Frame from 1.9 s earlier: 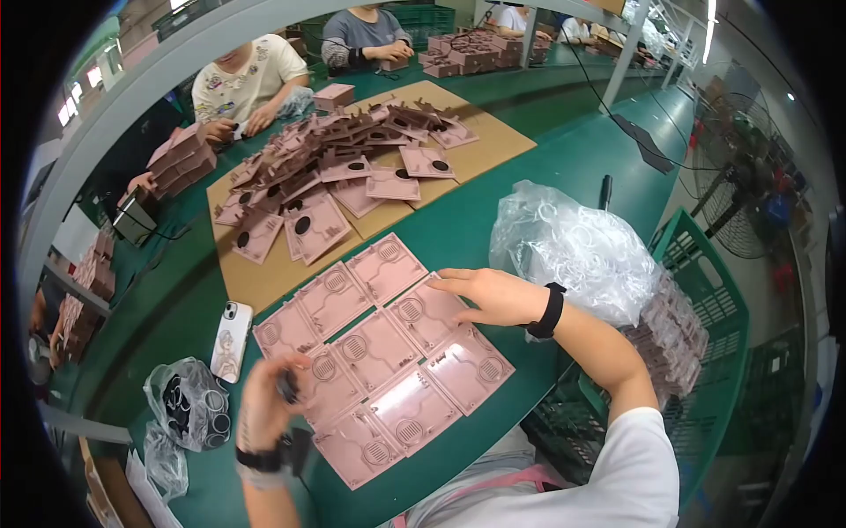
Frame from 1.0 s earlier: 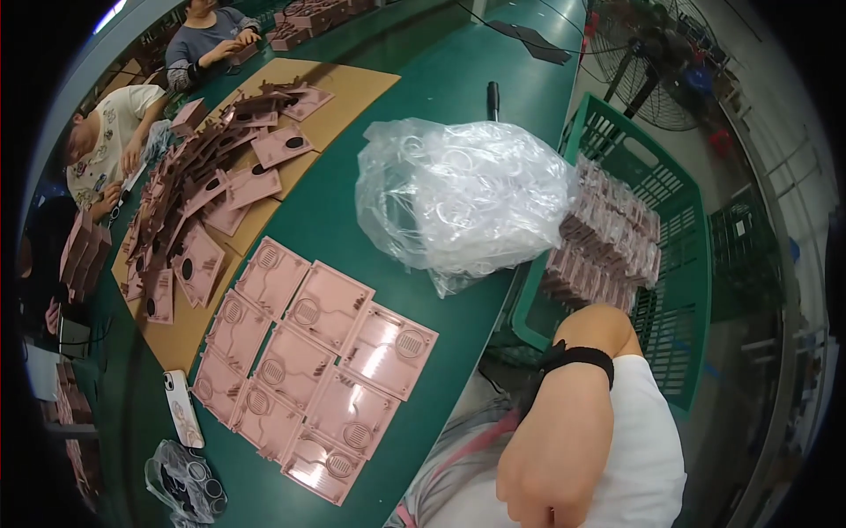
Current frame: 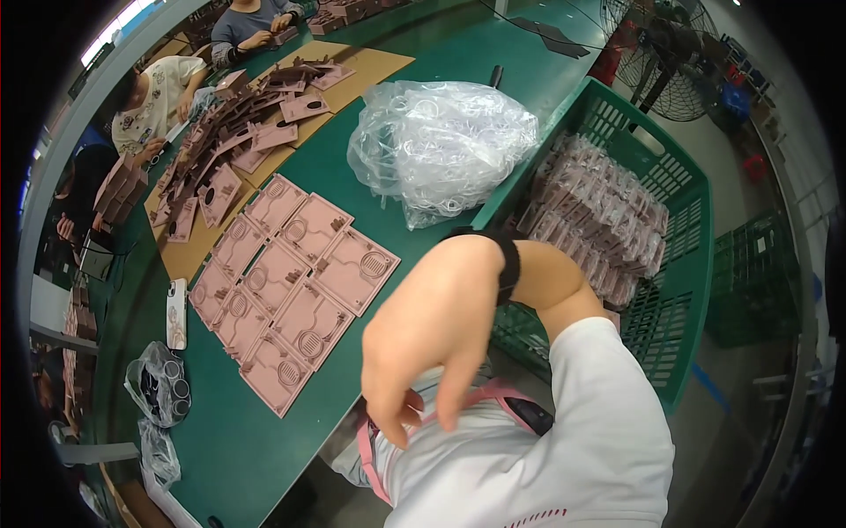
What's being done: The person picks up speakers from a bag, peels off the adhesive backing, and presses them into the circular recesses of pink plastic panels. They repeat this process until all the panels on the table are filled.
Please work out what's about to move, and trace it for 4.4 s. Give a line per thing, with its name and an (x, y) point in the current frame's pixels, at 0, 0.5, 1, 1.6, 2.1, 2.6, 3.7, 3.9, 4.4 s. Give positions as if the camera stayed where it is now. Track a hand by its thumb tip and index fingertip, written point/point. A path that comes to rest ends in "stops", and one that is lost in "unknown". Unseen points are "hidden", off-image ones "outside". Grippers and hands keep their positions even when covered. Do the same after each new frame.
stack of black speaker discs: hidden hidden hidden (321, 335) (286, 305) (260, 290) (256, 303) stops
left hand: outside (344, 508)/(349, 503) (352, 508)/(360, 504) (329, 329)/(322, 304) (291, 296)/(302, 270) (275, 270)/(283, 268) (264, 280)/(266, 278) stops
right hand: (464, 437)/(415, 444) (404, 404)/(357, 397) (384, 352)/(349, 340) (343, 320)/(335, 313) (304, 294)/(304, 285) (287, 246)/(290, 245) (285, 270)/(278, 261) stops

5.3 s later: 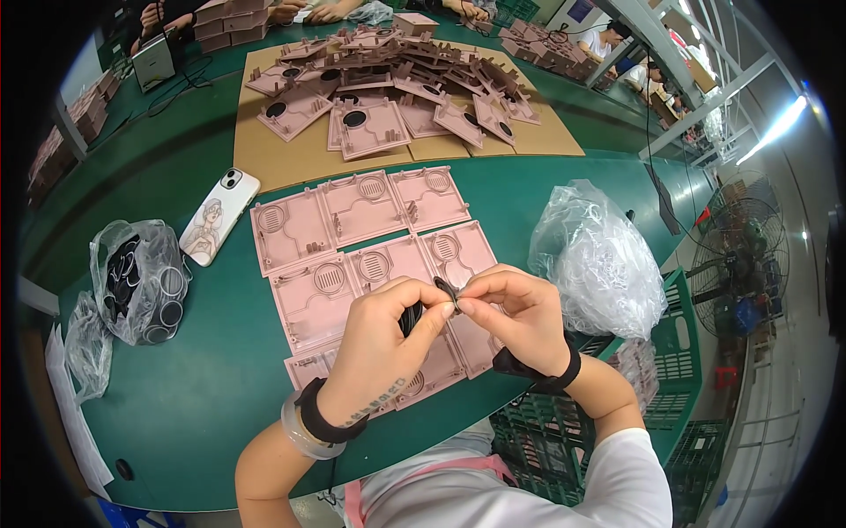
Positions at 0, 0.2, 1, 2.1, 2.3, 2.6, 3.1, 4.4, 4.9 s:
stack of black speaker discs: (411, 318) (416, 323) (429, 324) (418, 323) (421, 326) (411, 315) hidden hidden hidden
black speaker disc: (447, 289) (448, 294) (444, 294) (450, 295) (462, 305) (468, 304) (511, 341) stops
left hand: (446, 311)/(443, 309) (448, 314)/(446, 311) (453, 316)/(448, 312) (446, 314)/(437, 313) (448, 325)/(443, 324) (451, 309)/(453, 316) (469, 400)/(482, 369) (474, 387)/(492, 353) (478, 386)/(493, 352)
right hand: (467, 310)/(464, 296) (469, 314)/(466, 300) (472, 311)/(470, 298) (494, 269)/(489, 258) (519, 281)/(499, 266) (495, 315)/(497, 295) (514, 338)/(516, 333) (511, 336)/(514, 329) (514, 335)/(526, 322)

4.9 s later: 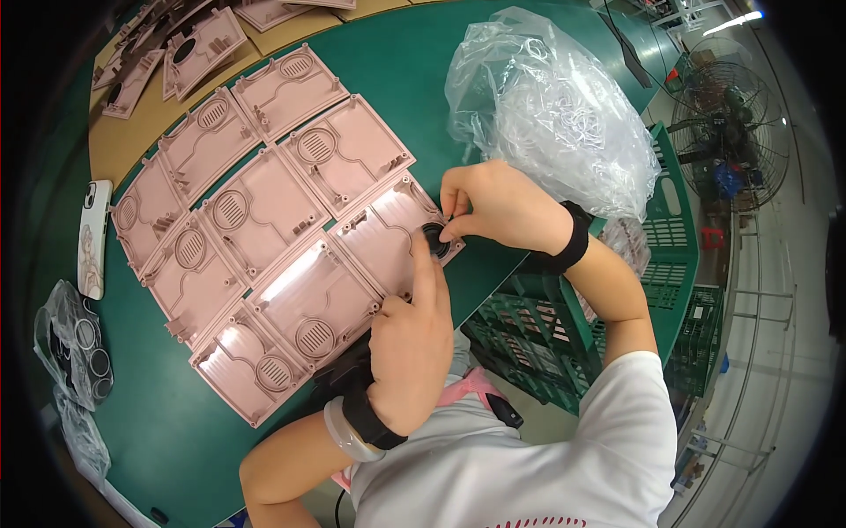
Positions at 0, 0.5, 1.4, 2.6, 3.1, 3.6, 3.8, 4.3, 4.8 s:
stack of black speaker discs: hidden (403, 295) (293, 330) (267, 329) (270, 328) (272, 333) (277, 333) (289, 337) (281, 329)
black speaker disc: hidden hidden (280, 364) (262, 277) (265, 281) (265, 295) (267, 302) (259, 308) (285, 294)
left hand: (416, 310)/(425, 260) (453, 305)/(416, 208) (302, 324)/(287, 249) (302, 295)/(305, 287) (304, 296)/(302, 293) (306, 301)/(300, 304) (306, 301)/(297, 306) (309, 307)/(296, 312) (309, 305)/(299, 316)
right hand: (449, 232)/(462, 210) (440, 225)/(444, 211) (337, 332)/(334, 316) (329, 283)/(310, 266) (330, 286)/(314, 269) (327, 297)/(318, 280) (324, 296)/(318, 280) (318, 303)/(315, 288) (319, 233)/(314, 207)

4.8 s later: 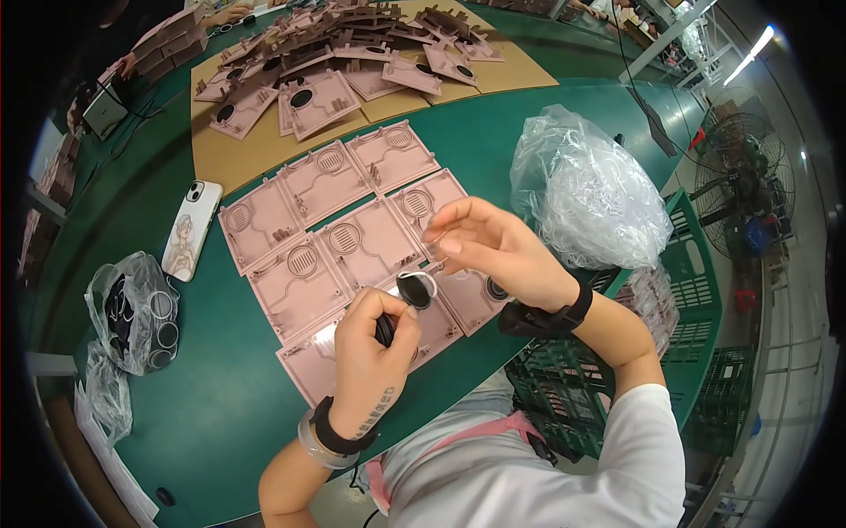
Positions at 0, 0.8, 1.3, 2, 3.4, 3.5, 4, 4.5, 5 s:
stack of black speaker discs: (385, 330) hidden hidden hidden (356, 393) (333, 395) (366, 396) (378, 400) (381, 405)
black speaker disc: (415, 290) (403, 344) stops
black speaker disc: hidden hidden hidden hidden (382, 378) (393, 343) (384, 353) (393, 357) (396, 355)
left hand: (411, 314)/(402, 322) (382, 391)/(381, 362) (383, 416)/(382, 376) (383, 416)/(380, 378) (404, 380)/(359, 331) (375, 375)/(359, 349) (387, 371)/(389, 377) (399, 376)/(397, 377) (401, 376)/(400, 378)
right hand: (440, 257)/(433, 242) (419, 335)/(421, 327) (414, 345)/(419, 340) (414, 346)/(418, 339) (413, 379)/(411, 371) (425, 347)/(425, 339) (430, 374)/(418, 364) (418, 369)/(411, 356) (420, 369)/(416, 359)

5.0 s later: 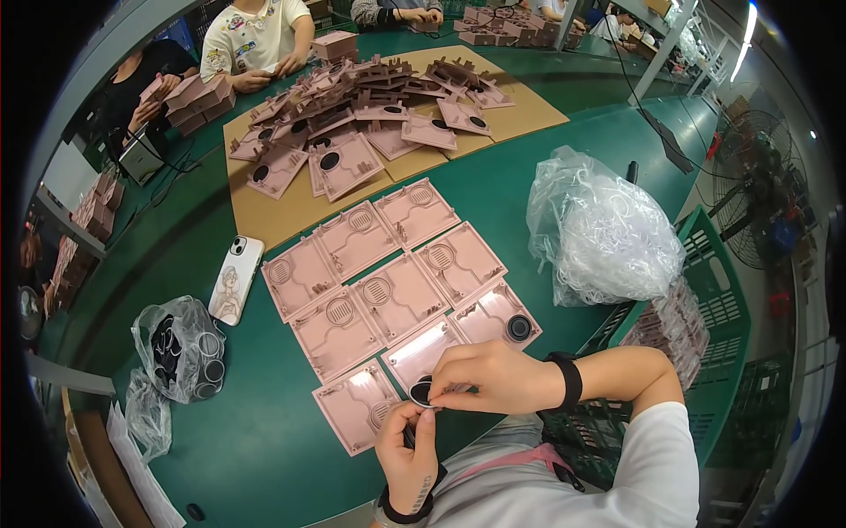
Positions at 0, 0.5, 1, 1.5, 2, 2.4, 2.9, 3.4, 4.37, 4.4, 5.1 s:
black speaker disc: (423, 392) (421, 396) (424, 400) (424, 393) (417, 398) (418, 401) (417, 407) (412, 405) (417, 405) (417, 405) (426, 392)
right hand: (444, 404)/(440, 395) (445, 406)/(440, 395) (446, 404)/(439, 395) (448, 401)/(440, 392) (439, 412)/(436, 400) (441, 413)/(439, 399) (442, 421)/(446, 409) (437, 416)/(438, 404) (433, 410)/(417, 399) (435, 410)/(418, 400) (456, 337)/(440, 344)

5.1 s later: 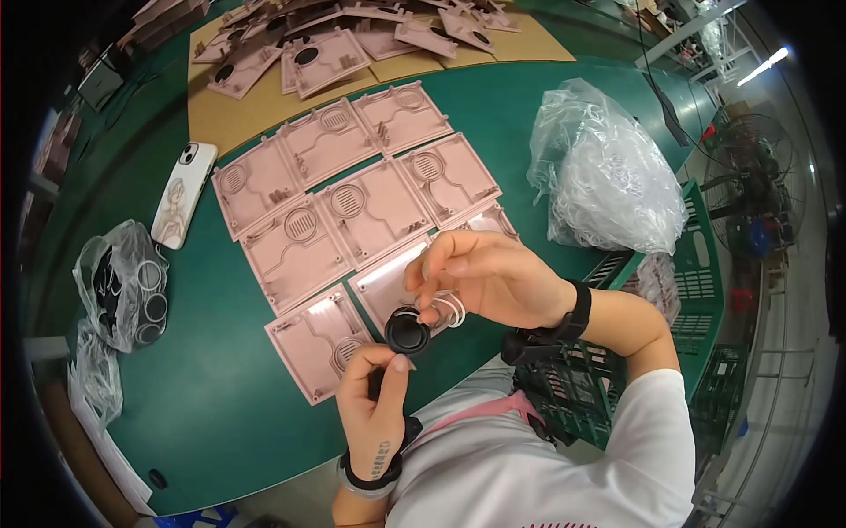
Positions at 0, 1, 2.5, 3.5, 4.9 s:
black speaker disc: (407, 331) (405, 326) (395, 354) (409, 361) (391, 344)
right hand: (453, 262)/(432, 271) (429, 344)/(409, 309) (421, 357)/(415, 344) (421, 359)/(417, 346) (418, 367)/(430, 355)

